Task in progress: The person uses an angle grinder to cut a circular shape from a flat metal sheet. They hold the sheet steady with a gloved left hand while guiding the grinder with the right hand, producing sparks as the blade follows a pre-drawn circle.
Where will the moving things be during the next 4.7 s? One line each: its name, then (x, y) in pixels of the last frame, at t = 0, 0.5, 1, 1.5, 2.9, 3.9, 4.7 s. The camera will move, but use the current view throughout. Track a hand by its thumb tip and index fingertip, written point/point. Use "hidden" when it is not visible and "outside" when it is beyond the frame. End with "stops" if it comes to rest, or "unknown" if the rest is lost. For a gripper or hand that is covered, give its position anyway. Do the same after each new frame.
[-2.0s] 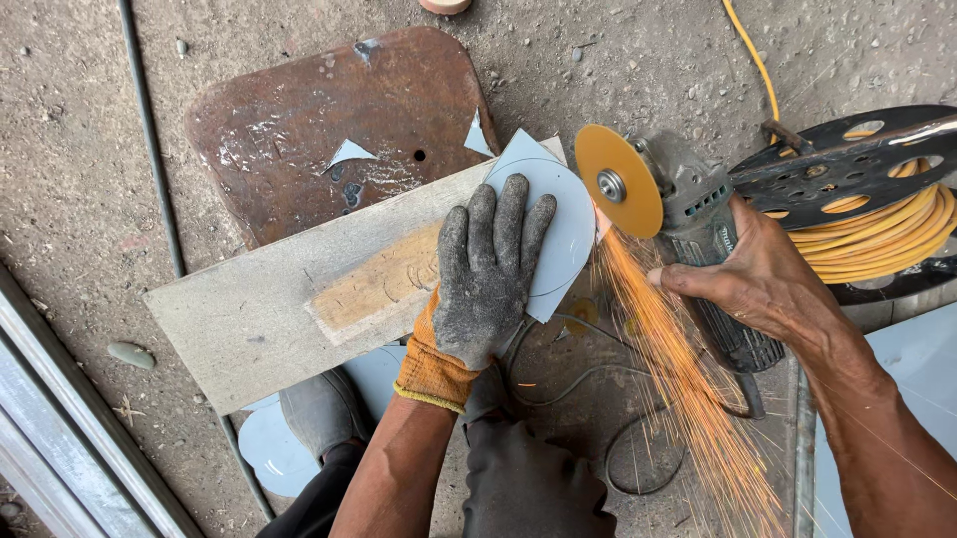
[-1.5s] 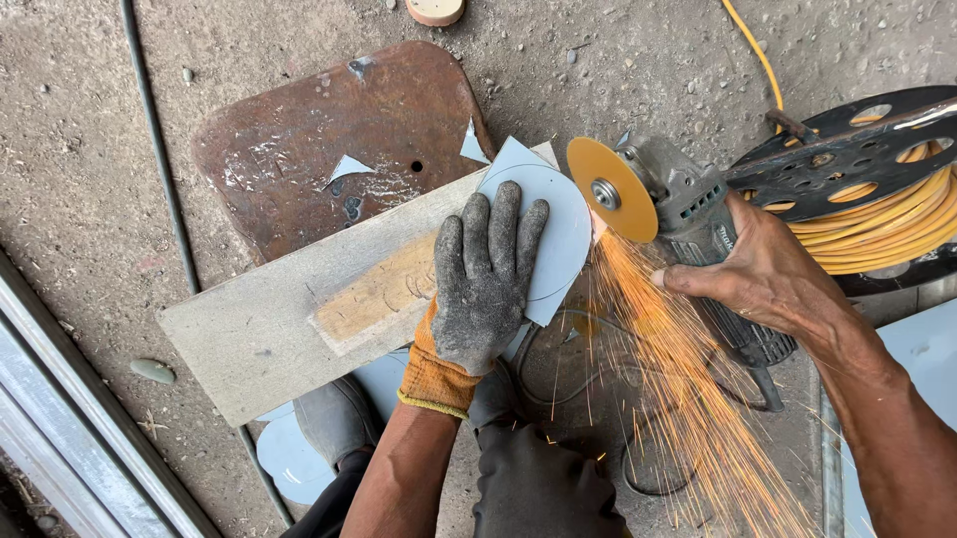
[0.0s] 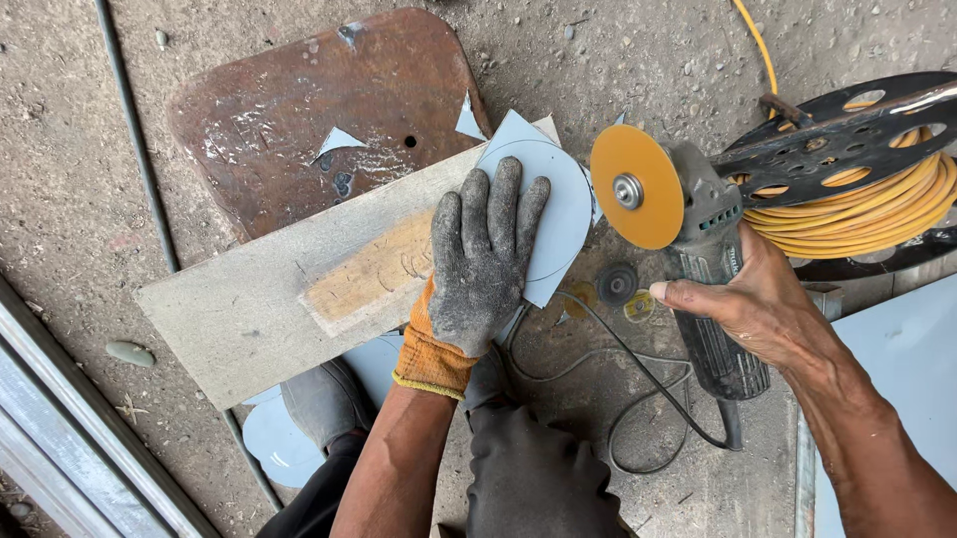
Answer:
angle grinder with orange disc: (697, 251) (692, 249) (692, 246) (700, 255) (680, 273) (694, 240) (698, 246)
right hand: (658, 299)/(685, 209) (656, 295)/(678, 212) (653, 293)/(680, 209) (662, 298)/(688, 224) (637, 312)/(659, 265) (659, 286)/(697, 192) (666, 295)/(690, 202)

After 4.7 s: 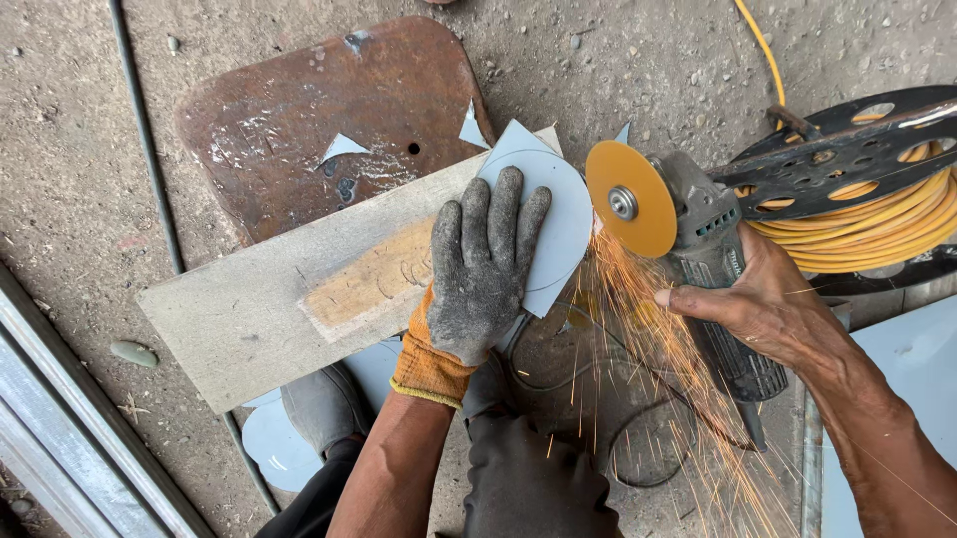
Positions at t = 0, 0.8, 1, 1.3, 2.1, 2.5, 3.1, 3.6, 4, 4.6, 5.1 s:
angle grinder with orange disc: (700, 259) (697, 241) (699, 239) (704, 243) (703, 230) (697, 226) (707, 252) (690, 318) (676, 295) (670, 283) (665, 280)
right hand: (666, 307)/(692, 214) (663, 293)/(711, 202) (670, 293)/(702, 205) (671, 296)/(698, 203) (671, 280)/(702, 213) (663, 282)/(718, 192) (670, 300)/(698, 217) (649, 361)/(672, 304) (637, 334)/(666, 269) (634, 321)/(659, 258) (636, 317)/(671, 247)

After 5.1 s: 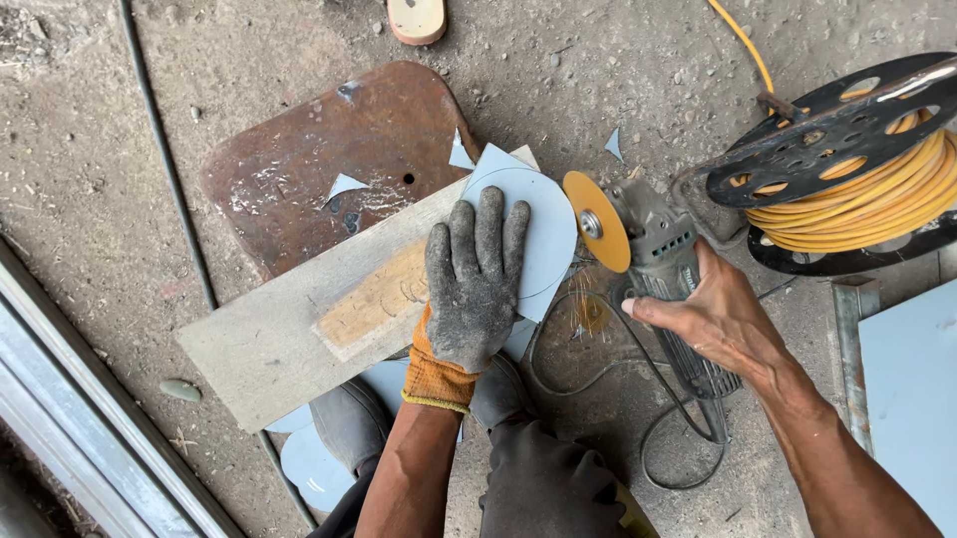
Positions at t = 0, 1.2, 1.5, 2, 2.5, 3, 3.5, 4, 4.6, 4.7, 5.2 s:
angle grinder with orange disc: (661, 275) (684, 250) (660, 290) (684, 331) (684, 349) (686, 348) (681, 331) (683, 301) (675, 286) (673, 284) (658, 289)
light blue metal sheet with drawn circle: (514, 230) (520, 226) (519, 226) (515, 226) (476, 219) (521, 235) (510, 237) (512, 232) stops
left hand: (505, 263)/(515, 203) (509, 254)/(521, 198) (512, 252)/(520, 200) (510, 264)/(524, 197) (510, 310)/(483, 213) (498, 287)/(512, 240) (467, 296)/(485, 236) (506, 274)/(525, 190) (530, 282)/(503, 183) (534, 288)/(505, 187) (519, 263)/(504, 182)
right hand: (635, 314)/(665, 243) (663, 292)/(692, 207) (629, 325)/(664, 271) (647, 366)/(680, 315) (651, 379)/(678, 334) (653, 377)/(681, 328) (651, 363)/(664, 318) (655, 342)/(664, 289) (647, 333)/(663, 274) (645, 330)/(665, 274) (623, 325)/(663, 260)

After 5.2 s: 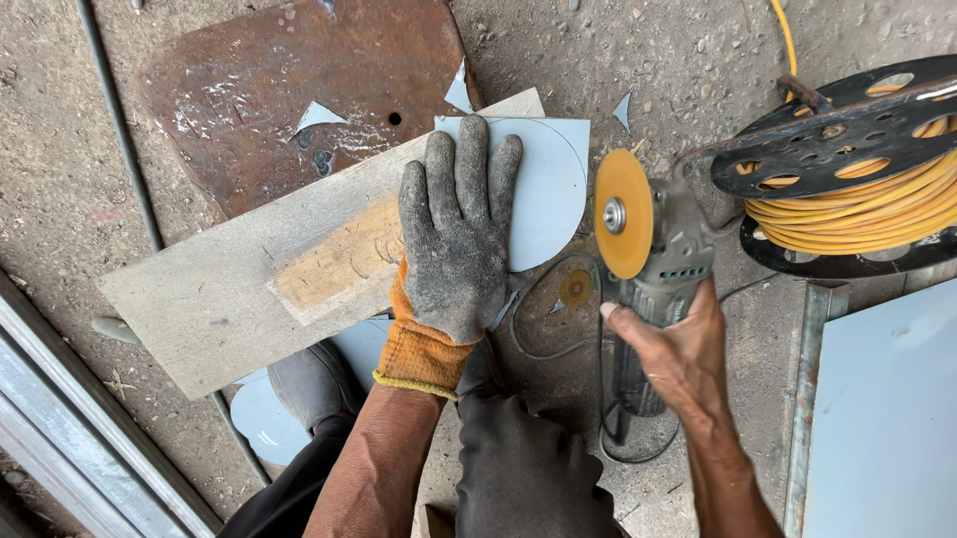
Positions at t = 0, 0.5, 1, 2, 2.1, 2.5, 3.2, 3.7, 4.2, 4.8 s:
angle grinder with orange disc: (652, 275) (617, 294) (629, 305) (683, 252) (680, 251) (681, 248) (679, 239) (680, 235) stops
left hand: (509, 231)/(505, 137) (524, 228)/(509, 137) (508, 218)/(509, 137) (508, 218)/(507, 143) (508, 214)/(508, 140) (519, 226)/(509, 142) (522, 228)/(509, 144) (529, 249)/(510, 145) stops
right hand: (610, 309)/(660, 244) (570, 328)/(625, 280) (581, 337)/(620, 290) (644, 298)/(671, 234) (642, 298)/(670, 234) (640, 294)/(675, 234) (636, 287)/(670, 211) stops

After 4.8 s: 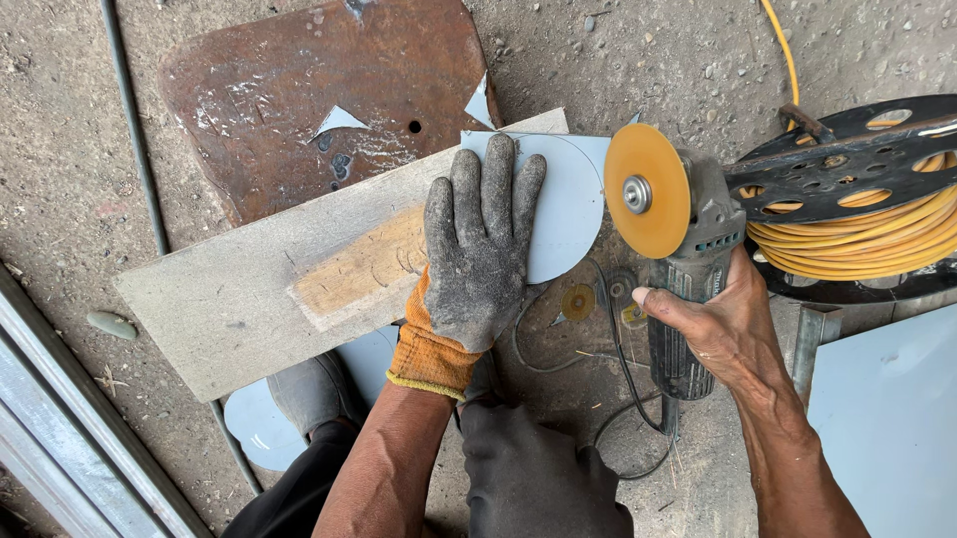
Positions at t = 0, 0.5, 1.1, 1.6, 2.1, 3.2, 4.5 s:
angle grinder with orange disc: (688, 253) (687, 251) (687, 252) (683, 254) (679, 266) (669, 280) (673, 274)
left hand: (541, 259)/(530, 161) (541, 260)/(530, 162) (541, 260)/(530, 159) (548, 263)/(529, 162) (535, 238)/(527, 159) (511, 229)/(523, 161) (526, 235)/(521, 159)
right hand: (643, 302)/(679, 227) (643, 299)/(681, 223) (640, 298)/(683, 223) (637, 302)/(680, 225) (637, 305)/(666, 237) (628, 319)/(664, 257) (634, 310)/(660, 247)

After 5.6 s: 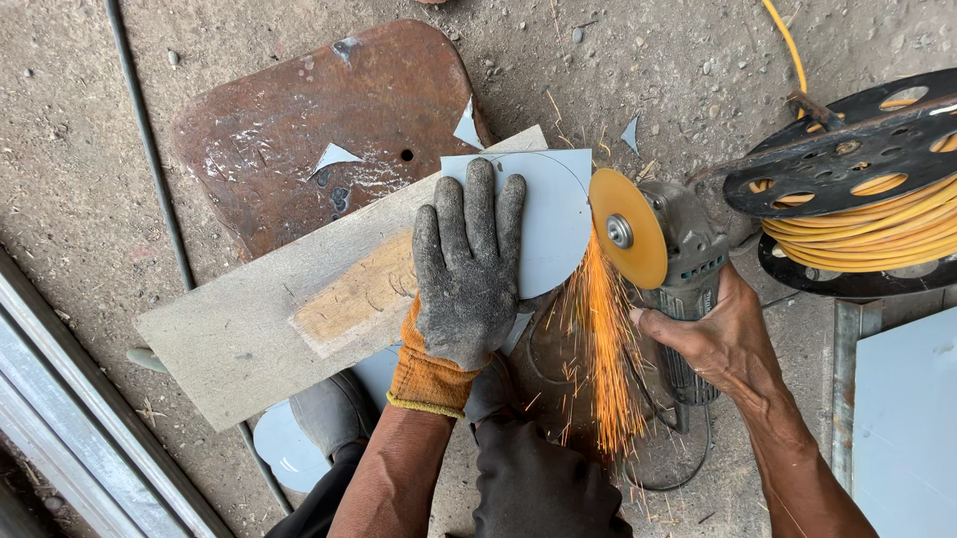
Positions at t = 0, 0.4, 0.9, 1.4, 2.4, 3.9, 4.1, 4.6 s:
right hand: (640, 320)/(659, 269) (643, 313)/(659, 259) (649, 325)/(666, 256) (651, 325)/(667, 261) (657, 319)/(678, 250) (657, 311)/(683, 238) (660, 316)/(681, 245) (656, 314)/(678, 249)

